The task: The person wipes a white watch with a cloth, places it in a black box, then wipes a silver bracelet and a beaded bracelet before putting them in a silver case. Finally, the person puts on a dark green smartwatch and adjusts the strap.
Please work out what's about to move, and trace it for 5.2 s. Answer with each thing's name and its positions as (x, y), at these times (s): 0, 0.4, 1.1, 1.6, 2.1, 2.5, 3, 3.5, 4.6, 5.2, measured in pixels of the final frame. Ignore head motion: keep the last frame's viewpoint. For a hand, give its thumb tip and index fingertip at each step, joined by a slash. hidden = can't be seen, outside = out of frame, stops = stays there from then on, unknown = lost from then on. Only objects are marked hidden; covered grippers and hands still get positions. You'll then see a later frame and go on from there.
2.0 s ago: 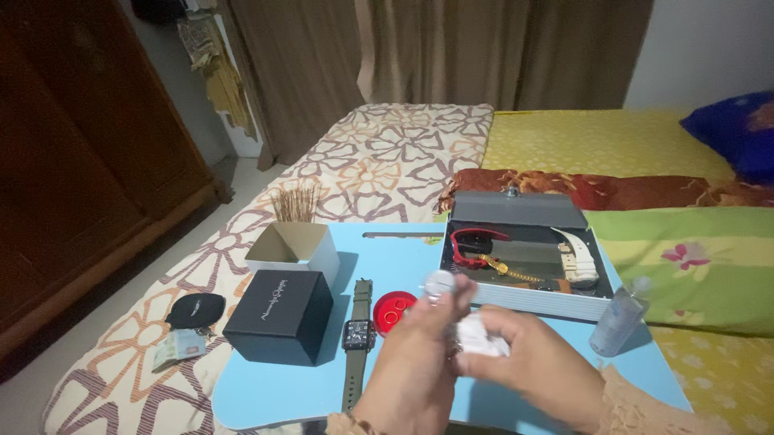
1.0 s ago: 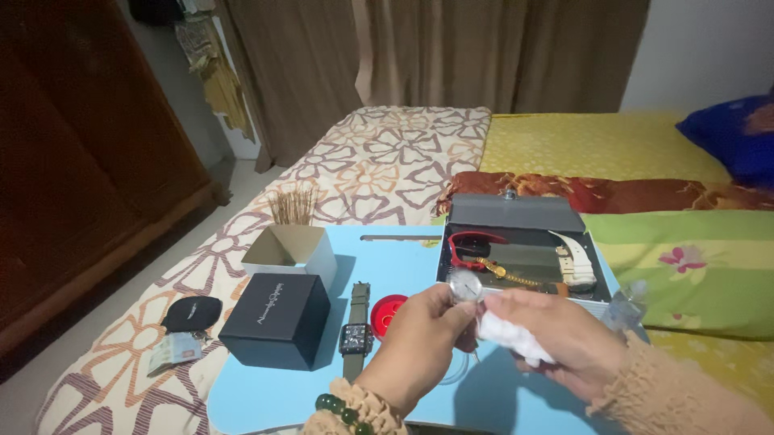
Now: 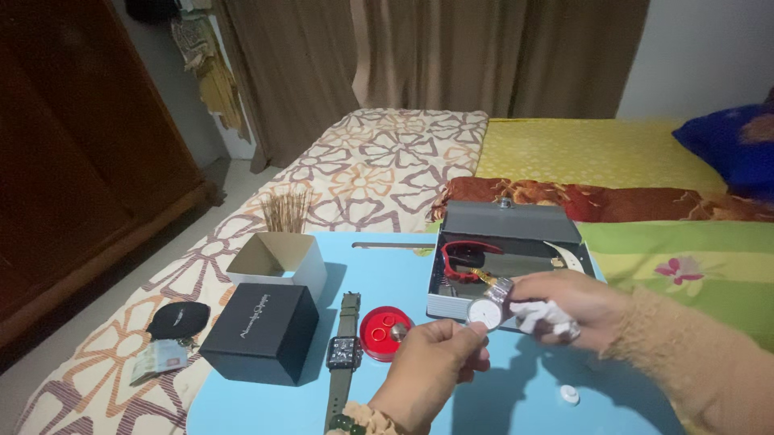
silver watch with white dial: (485, 313) (502, 303) (515, 281) (511, 282) (516, 285) (515, 282) stops
crumpled white cloth: (544, 318) (557, 289) (537, 264) (544, 273) (543, 286) (473, 302) (442, 385) (568, 358) (488, 347) (483, 372)
green beaded bracelet: (347, 424) (379, 397) (365, 396) (361, 398) (346, 407) (354, 339) (390, 349) (522, 343) (471, 358) (451, 382)
left hand: (478, 327)/(479, 350) (497, 320)/(492, 315) (474, 334)/(478, 325) (470, 337)/(475, 329) (459, 337)/(464, 326) (397, 241)/(409, 237) (402, 302)/(419, 293) (474, 377)/(462, 342) (459, 349)/(475, 341) (449, 386)/(439, 375)
right hand: (509, 288)/(500, 297) (510, 274)/(508, 284) (512, 261)/(514, 261) (522, 268)/(512, 251) (514, 283)/(522, 277) (417, 279)/(410, 281) (404, 353)/(392, 345) (521, 321)/(514, 326) (480, 324)/(465, 331) (469, 371)/(460, 367)

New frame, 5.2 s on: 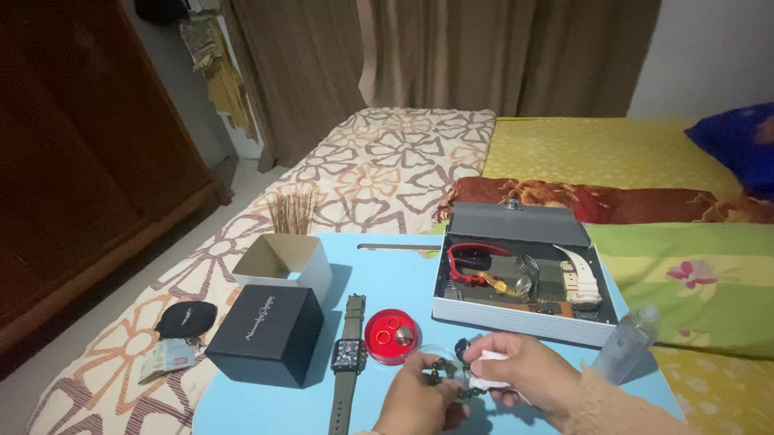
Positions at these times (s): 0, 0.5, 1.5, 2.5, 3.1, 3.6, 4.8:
crumpled white cloth: (490, 370) (458, 351) (487, 385) (429, 313) (406, 312) (406, 327) (480, 407)
green beaded bracelet: (457, 379) (445, 375) (458, 365) (395, 331) (392, 329) (388, 330) (390, 335)
left hand: (456, 383)/(445, 372) (422, 371)/(415, 369) (450, 377)/(440, 373) (377, 325)/(383, 324) (378, 340)/(384, 328) (383, 356)/(377, 334) (363, 366)/(338, 340)
right hand: (476, 368)/(467, 364) (450, 353)/(449, 348) (470, 386)/(479, 358) (415, 316)/(414, 314) (400, 321)/(398, 316) (408, 331)/(395, 322) (470, 401)/(457, 396)

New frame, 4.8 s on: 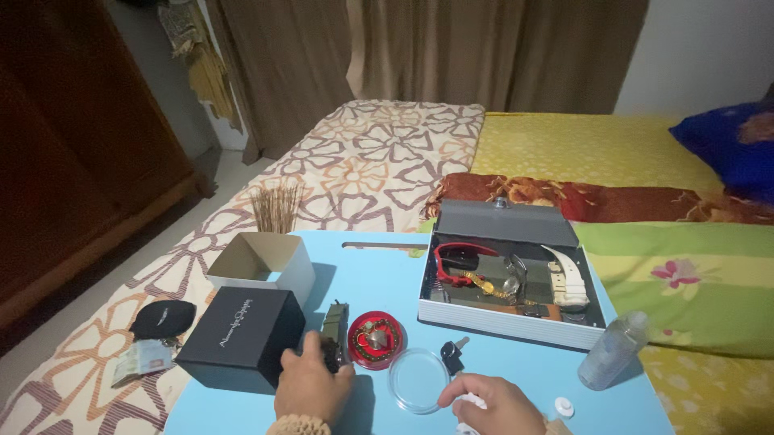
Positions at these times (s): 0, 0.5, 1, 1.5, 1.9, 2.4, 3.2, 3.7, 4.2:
crumpled white cloth: (469, 411) (463, 415) (436, 341) (454, 345) (439, 327) (399, 356) (402, 378) (426, 383) (406, 318)
dark green square-faced watch: (331, 349) (305, 333) (350, 282) (380, 274) (363, 274) (284, 310) (303, 301) (287, 263) (280, 204)
left hand: (349, 370)/(323, 343) (328, 337)/(284, 316) (367, 268)/(348, 251) (331, 255)/(361, 243) (368, 301)/(383, 264) (394, 263)/(405, 214) (390, 267)/(404, 247) (403, 249)/(410, 235) (422, 198)/(438, 195)
right hand: (458, 406)/(445, 400) (428, 388)/(422, 395) (395, 315)/(398, 311) (412, 309)/(405, 316) (397, 282)/(391, 300) (340, 309)/(337, 330) (348, 335)/(348, 358) (382, 392)/(377, 377) (364, 311)/(369, 295)

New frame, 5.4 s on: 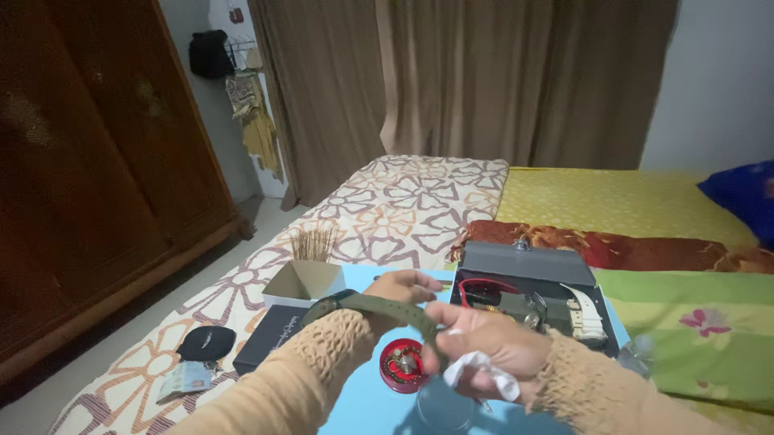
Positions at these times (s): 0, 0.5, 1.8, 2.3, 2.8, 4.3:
crumpled white cloth: (479, 370) (466, 391) (419, 384) (420, 401) (421, 414) (430, 395)
dark green square-faced watch: (331, 304) (366, 277) (378, 247) (383, 272) (387, 276) (396, 265)
left hand: (434, 296)/(441, 292) (471, 273)/(485, 268) (475, 254)/(491, 247) (451, 265)/(460, 253) (443, 260)/(452, 250) (453, 246)/(465, 232)
right hand: (443, 337)/(429, 325) (420, 366)/(410, 357) (400, 369)/(388, 333) (375, 355)/(384, 323) (387, 338)/(386, 349) (395, 309)/(392, 306)

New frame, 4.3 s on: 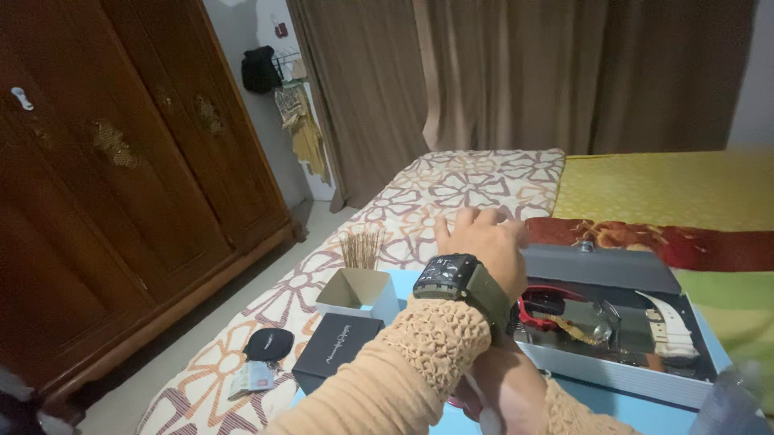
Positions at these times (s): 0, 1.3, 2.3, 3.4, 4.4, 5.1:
crumpled white cloth: (489, 417) (488, 394) (504, 378) (530, 261) (531, 374) (589, 375)
dark green square-faced watch: (446, 277) (438, 252) (417, 222) (437, 250) (426, 289) (426, 247)
left hand: (508, 257)/(520, 241) (535, 251)/(554, 241) (525, 233)/(536, 231) (500, 261)/(493, 229) (492, 339)/(488, 328) (520, 277)/(522, 280)
right hand: (447, 323)/(443, 319) (451, 346)/(451, 339) (463, 327)/(462, 306) (485, 268)/(492, 260) (475, 307)/(464, 307) (515, 344)/(510, 340)

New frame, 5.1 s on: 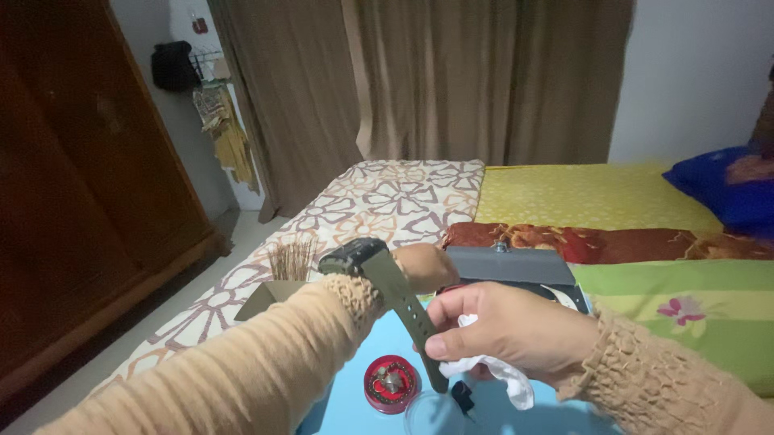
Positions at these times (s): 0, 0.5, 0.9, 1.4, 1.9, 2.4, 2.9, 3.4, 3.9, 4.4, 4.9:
crumpled white cloth: (496, 370) (513, 333) (514, 351) (482, 380) (494, 371) (487, 396) (487, 393) (500, 389) (500, 375) (513, 397) (520, 370)
dark green square-faced watch: (352, 256) (363, 217) (376, 224) (379, 251) (353, 252) (361, 259) (349, 257) (333, 245) (329, 233) (318, 263) (299, 254)
left hand: (446, 280)/(448, 282) (486, 249)/(492, 244) (526, 239)/(539, 237) (535, 255)/(550, 257) (496, 248)/(511, 248) (504, 253)/(519, 251) (484, 234)/(500, 233) (478, 199)/(496, 191) (487, 188)/(514, 180) (470, 192)/(497, 187) (448, 190)/(478, 184)
right hand: (431, 347)/(428, 344) (461, 311)/(449, 296) (452, 325)/(438, 317) (433, 349)/(419, 341) (426, 341)/(409, 334) (414, 369)/(402, 360) (437, 352)/(417, 344) (438, 355)/(426, 335) (434, 324)/(403, 318) (427, 338)/(397, 332) (422, 321)/(415, 320)

